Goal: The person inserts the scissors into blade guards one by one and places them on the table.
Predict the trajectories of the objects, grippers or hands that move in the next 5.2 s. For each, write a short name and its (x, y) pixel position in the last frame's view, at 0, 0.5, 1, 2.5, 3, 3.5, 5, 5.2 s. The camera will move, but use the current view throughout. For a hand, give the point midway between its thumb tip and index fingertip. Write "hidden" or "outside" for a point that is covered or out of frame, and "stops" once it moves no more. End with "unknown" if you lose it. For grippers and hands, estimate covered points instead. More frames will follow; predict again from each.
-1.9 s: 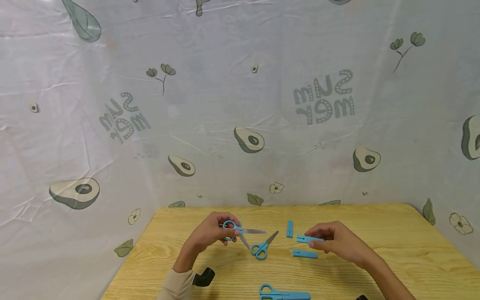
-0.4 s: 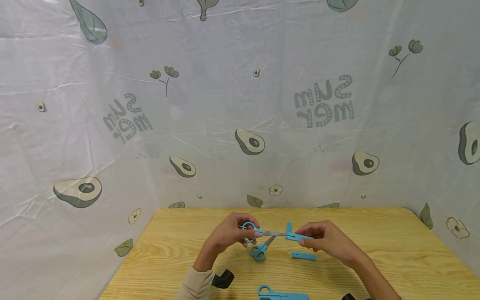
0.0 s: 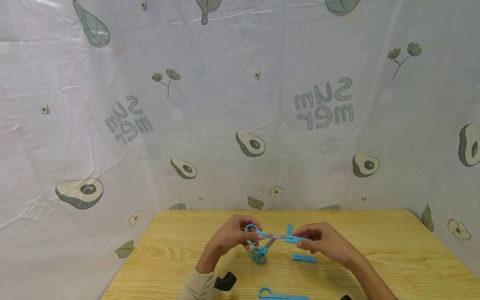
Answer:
blue-handled scissors: (263, 235) (264, 235) (266, 235) (268, 235) (269, 237) (269, 237) (272, 241) (272, 242)
left hand: (266, 234) (269, 234) (271, 235) (273, 236) (274, 237) (276, 238) (280, 241) (281, 242)
right hand: (300, 239) (297, 239) (297, 240) (292, 238) (292, 238) (291, 239) (289, 242) (288, 242)

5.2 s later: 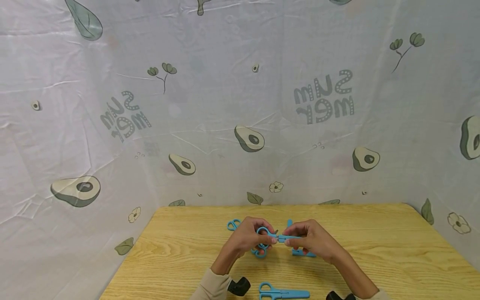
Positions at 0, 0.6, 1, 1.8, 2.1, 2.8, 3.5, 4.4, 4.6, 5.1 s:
blue-handled scissors: (271, 238) (272, 240) (272, 240) (271, 245) (272, 249) (270, 255) (272, 263) (269, 270) stops
blue blade guard: (289, 239) (289, 241) (288, 241) (287, 247) (287, 251) (288, 258) (290, 265) (288, 274) stops
left hand: (281, 238) (281, 241) (280, 241) (278, 246) (278, 250) (273, 255) (274, 261) (268, 268) stops
right hand: (288, 237) (288, 241) (287, 241) (290, 246) (291, 250) (294, 255) (299, 264) (298, 273) stops

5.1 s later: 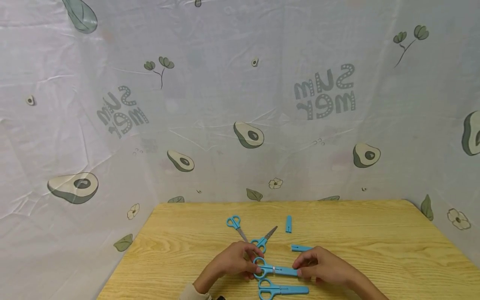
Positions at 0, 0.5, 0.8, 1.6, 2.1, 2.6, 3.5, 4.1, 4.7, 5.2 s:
left hand: (267, 266) (259, 261) (243, 253) (233, 246) (237, 246) (247, 241) (267, 236) (270, 234) (267, 237) (265, 249)
right hand: (300, 270) (308, 267) (325, 262) (337, 256) (332, 252) (325, 250) (304, 246) (301, 243) (304, 249) (305, 252)

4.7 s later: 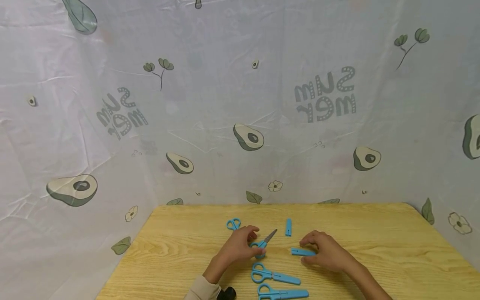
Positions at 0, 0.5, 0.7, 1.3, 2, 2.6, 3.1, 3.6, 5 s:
blue-handled scissors: (263, 244) (263, 245) (261, 243) (256, 239) (256, 242) (255, 243) (241, 238) (226, 240) (237, 238)
blue blade guard: (303, 253) (302, 254) (303, 254) (304, 251) (308, 251) (311, 252) (318, 250) (335, 253) (315, 247)
left hand: (267, 241) (265, 252) (262, 251) (257, 243) (257, 242) (256, 238) (244, 236) (229, 237) (240, 234)
right hand: (304, 253) (305, 256) (306, 255) (309, 254) (312, 253) (316, 252) (324, 250) (340, 253) (320, 246)

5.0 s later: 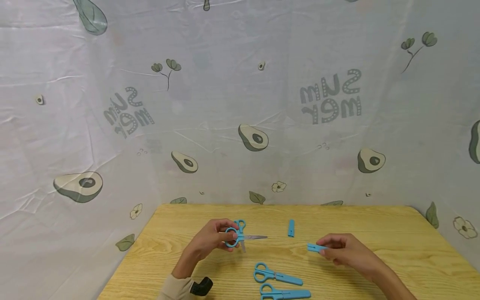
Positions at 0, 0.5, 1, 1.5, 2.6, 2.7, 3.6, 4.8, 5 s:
blue-handled scissors: (241, 238) (248, 237) (256, 236) (260, 236) (266, 237) (265, 237) (271, 239) stops
blue blade guard: (318, 248) (312, 244) (308, 243) (306, 242) (302, 241) (302, 241) (297, 242) stops
left hand: (243, 233) (251, 232) (258, 231) (262, 232) (268, 232) (269, 232) (274, 234) stops
right hand: (323, 247) (317, 243) (312, 241) (310, 240) (306, 240) (305, 240) (299, 240) stops

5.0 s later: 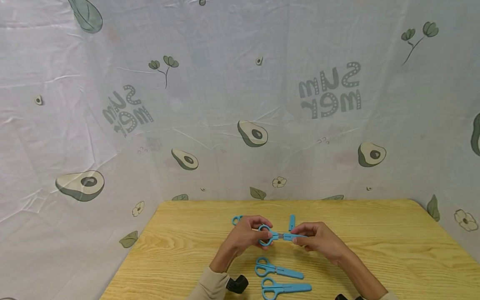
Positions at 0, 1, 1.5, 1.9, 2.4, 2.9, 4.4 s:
blue-handled scissors: (274, 236) (275, 237) (276, 238) (275, 239) (275, 241) (275, 242) (268, 249)
blue blade guard: (294, 238) (292, 239) (292, 239) (291, 240) (290, 241) (289, 242) (285, 251)
left hand: (277, 232) (278, 233) (279, 234) (280, 235) (281, 237) (283, 238) (266, 240)
right hand: (296, 236) (294, 238) (294, 238) (293, 239) (292, 239) (291, 239) (293, 250)

